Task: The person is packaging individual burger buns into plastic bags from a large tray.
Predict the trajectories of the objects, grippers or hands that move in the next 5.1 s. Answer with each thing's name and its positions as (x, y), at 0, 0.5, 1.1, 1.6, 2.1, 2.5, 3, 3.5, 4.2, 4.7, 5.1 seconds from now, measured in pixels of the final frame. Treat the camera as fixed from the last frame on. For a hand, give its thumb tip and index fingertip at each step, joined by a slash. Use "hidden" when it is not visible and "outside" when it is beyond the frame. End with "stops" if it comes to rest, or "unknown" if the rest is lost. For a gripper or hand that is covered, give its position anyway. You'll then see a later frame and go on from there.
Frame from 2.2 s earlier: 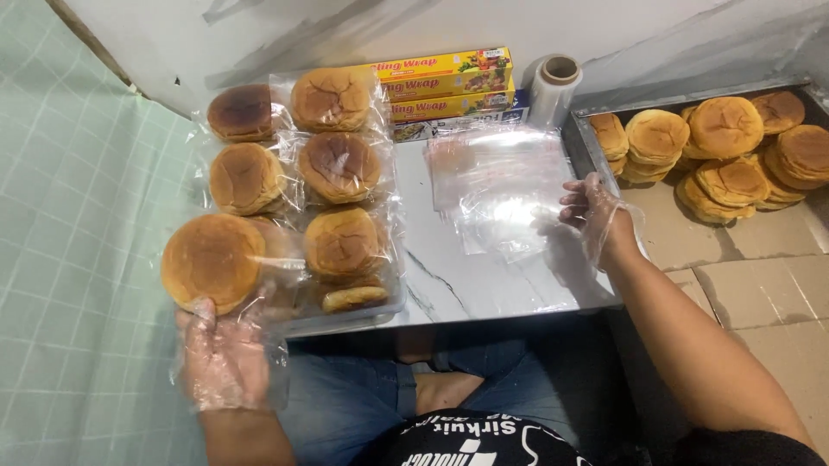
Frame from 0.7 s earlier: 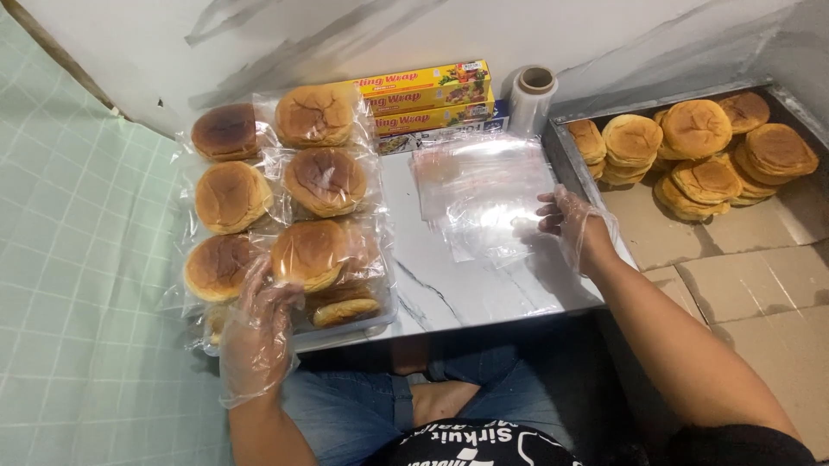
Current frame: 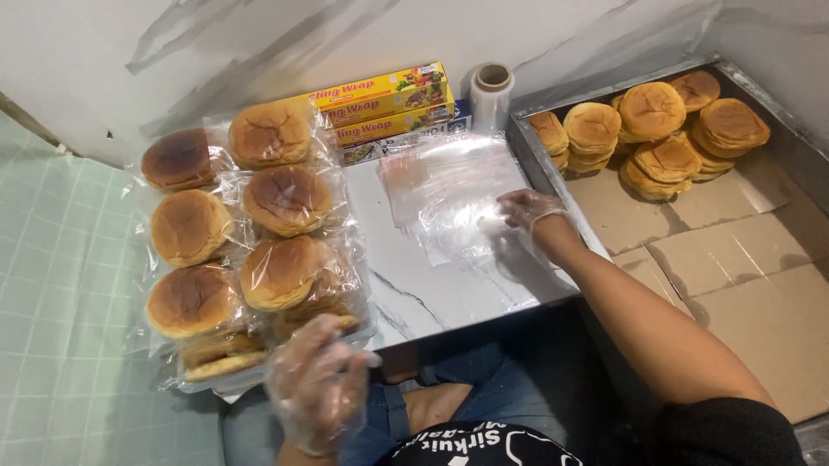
clear plastic bag: (460, 215) (468, 222) (467, 216) (463, 217) (463, 217) (468, 220) (477, 223) (474, 227) (465, 220) (478, 217) (490, 234)
left hand: (365, 347)/(349, 343) (443, 211)/(434, 198) (431, 214)/(426, 207) (423, 211)/(420, 207) (423, 211)/(420, 209) (445, 234)/(429, 201) (461, 229)/(450, 219) (441, 219)/(441, 222) (392, 214)/(395, 213) (412, 206)/(411, 198) (441, 210)/(449, 199)
right hand: (507, 207)/(500, 205) (485, 253)/(477, 237) (490, 261)/(478, 236) (476, 260)/(479, 239) (481, 256)/(479, 233) (497, 207)/(495, 207) (502, 209)/(501, 213) (489, 224)/(499, 228) (498, 222)/(494, 188) (526, 193)/(533, 156) (518, 212)/(513, 169)

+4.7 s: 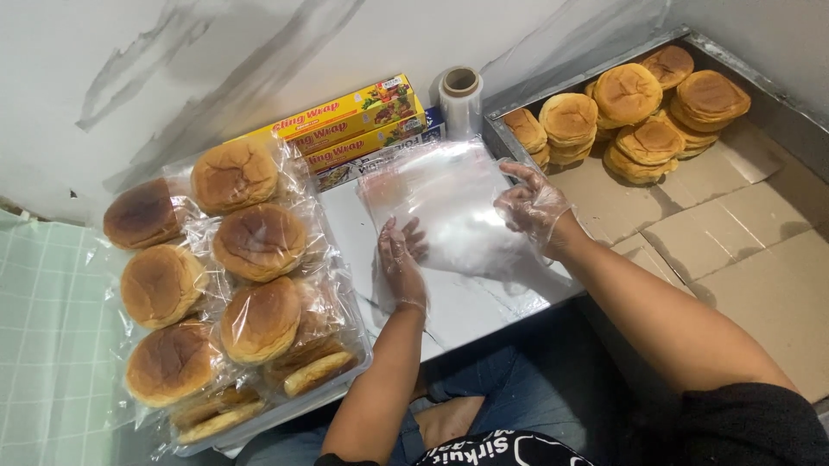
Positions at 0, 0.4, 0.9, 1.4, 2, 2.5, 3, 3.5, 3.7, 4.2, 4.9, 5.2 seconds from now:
clear plastic bag: (460, 233) (475, 249) (452, 224) (452, 227) (450, 230) (453, 232) (445, 248) (443, 253) (440, 256) (445, 254) (458, 249) (457, 248)
left hand: (390, 230)/(389, 220) (421, 231)/(429, 216) (399, 230)/(404, 224) (405, 230)/(405, 224) (406, 232)/(405, 224) (424, 233)/(378, 219) (460, 250)/(420, 229) (434, 244)/(442, 233) (426, 248)/(429, 226) (443, 253)/(451, 231) (489, 293)/(508, 268) (488, 272)/(500, 249)
right hand: (505, 203)/(508, 163) (500, 223)/(489, 178) (504, 199)/(500, 163) (491, 210)/(491, 175) (485, 230)/(480, 187) (488, 226)/(484, 180) (468, 238)/(459, 227) (473, 241)/(461, 236) (457, 275)/(442, 271) (466, 257)/(446, 233) (457, 253)/(443, 218) (464, 267)/(447, 231)

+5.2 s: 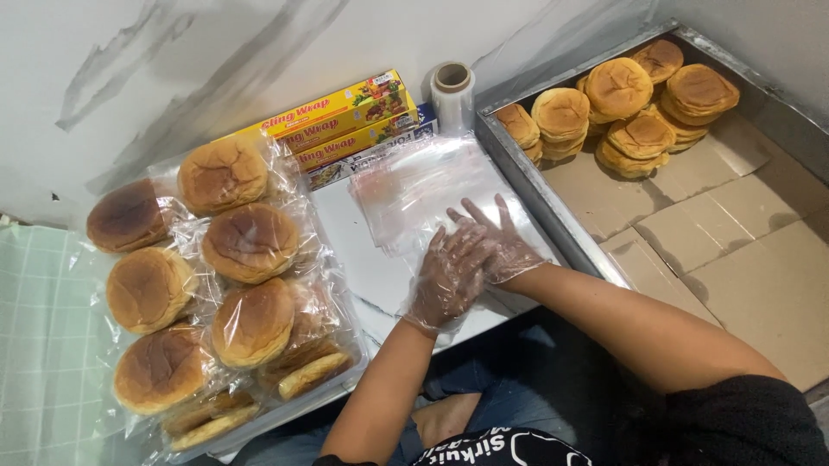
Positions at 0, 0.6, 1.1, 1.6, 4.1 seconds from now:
brown-topped burger bun: (641, 135) (642, 133) (642, 133) (630, 138) (467, 227)
clear plastic bag: (452, 246) (461, 225) (461, 225) (461, 225) (467, 235)
left hand: (483, 270)/(495, 246) (406, 236)/(395, 212) (422, 232)/(416, 207) (419, 233)/(412, 208) (429, 226)/(428, 212)
right hand: (459, 265)/(442, 229) (624, 108)/(627, 91) (667, 147)/(656, 138) (630, 134)/(628, 135) (487, 215)/(478, 187)

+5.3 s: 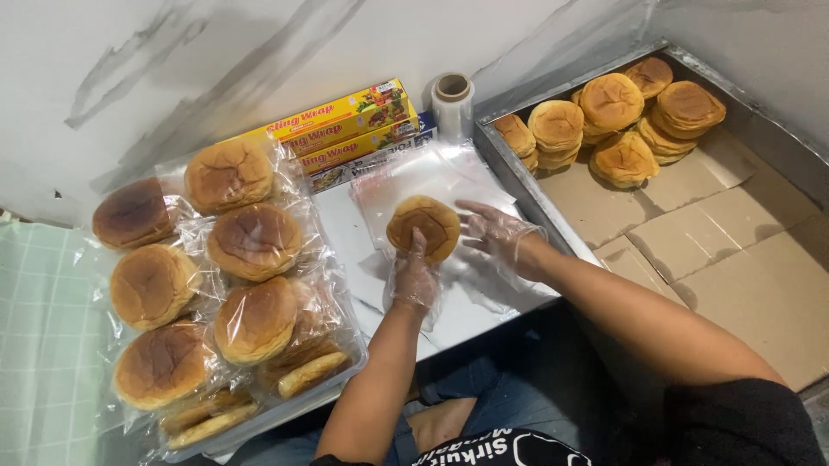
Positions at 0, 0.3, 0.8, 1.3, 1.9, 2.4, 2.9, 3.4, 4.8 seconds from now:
brown-topped burger bun: (422, 228) (463, 238) (472, 249) (454, 254) (448, 268) (440, 275) (448, 247) (447, 237) (287, 233)
clear plastic bag: (443, 238) (463, 239) (467, 245) (453, 239) (449, 247) (446, 250) (447, 254) (447, 245) (289, 241)
left hand: (417, 228)/(415, 223) (420, 230)/(403, 214) (420, 232)/(431, 233) (402, 234)/(406, 244) (396, 244)/(408, 241) (385, 243)/(397, 262) (397, 235)/(377, 231) (448, 240)/(435, 226) (257, 260)/(280, 243)
right hand: (469, 212)/(461, 198) (487, 196)/(476, 197) (481, 200)/(465, 201) (489, 211)/(485, 179) (484, 251)/(465, 251) (472, 240)/(474, 229) (465, 266)/(454, 240) (465, 260)/(462, 228) (505, 237)/(499, 230)

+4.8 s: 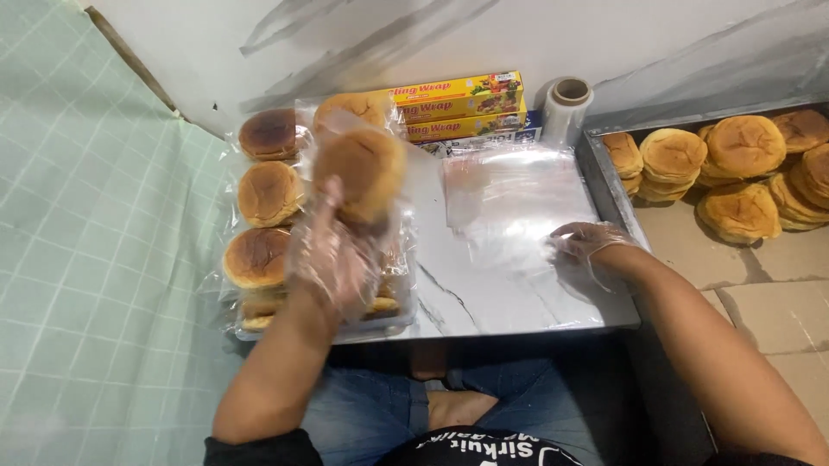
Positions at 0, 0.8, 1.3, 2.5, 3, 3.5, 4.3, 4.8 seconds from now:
brown-topped burger bun: (358, 172) (267, 125) (268, 138) stops
clear plastic bag: (358, 179) (267, 128) (266, 139) stops
clear plastic bag: (513, 223) (513, 223) (513, 223) (502, 219) (501, 219) (507, 216) (538, 225) (522, 218)
left hand: (330, 183)/(350, 180) (225, 114)/(255, 115) (466, 257)/(426, 212) (464, 230)/(448, 220) (459, 224)/(439, 219) (467, 217)/(448, 210) (507, 225)/(490, 203) (479, 213)/(475, 210)
right hand: (553, 240)/(550, 234) (555, 241)/(551, 233) (553, 245)/(547, 237) (520, 241)/(525, 228) (538, 258)/(529, 238) (551, 224)/(550, 217) (583, 194)/(578, 191) (573, 202)/(571, 182)

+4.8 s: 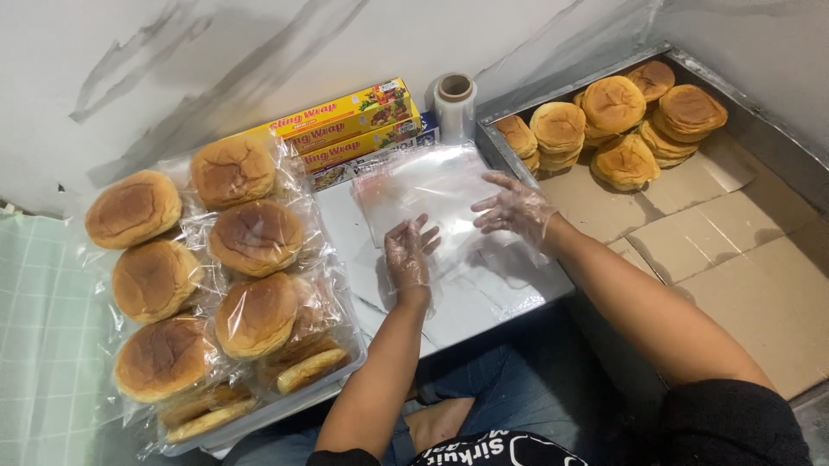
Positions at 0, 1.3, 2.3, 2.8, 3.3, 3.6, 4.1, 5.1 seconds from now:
clear plastic bag: (453, 220) (443, 225) (449, 242) (451, 241) (453, 233) (458, 228) stops
left hand: (409, 226)/(404, 224) (460, 242)/(386, 218) (443, 239)/(447, 222) (472, 251)/(480, 234) (497, 272)/(510, 257) (450, 244)/(457, 217) (433, 237)/(429, 211) (434, 233)/(429, 213)
right hand: (496, 191)/(489, 172) (487, 210)/(487, 198) (466, 238)/(456, 235) (463, 267)/(449, 239) (459, 259)/(445, 211) (463, 253)/(459, 247) (676, 149)/(697, 143) (626, 158)/(634, 154)

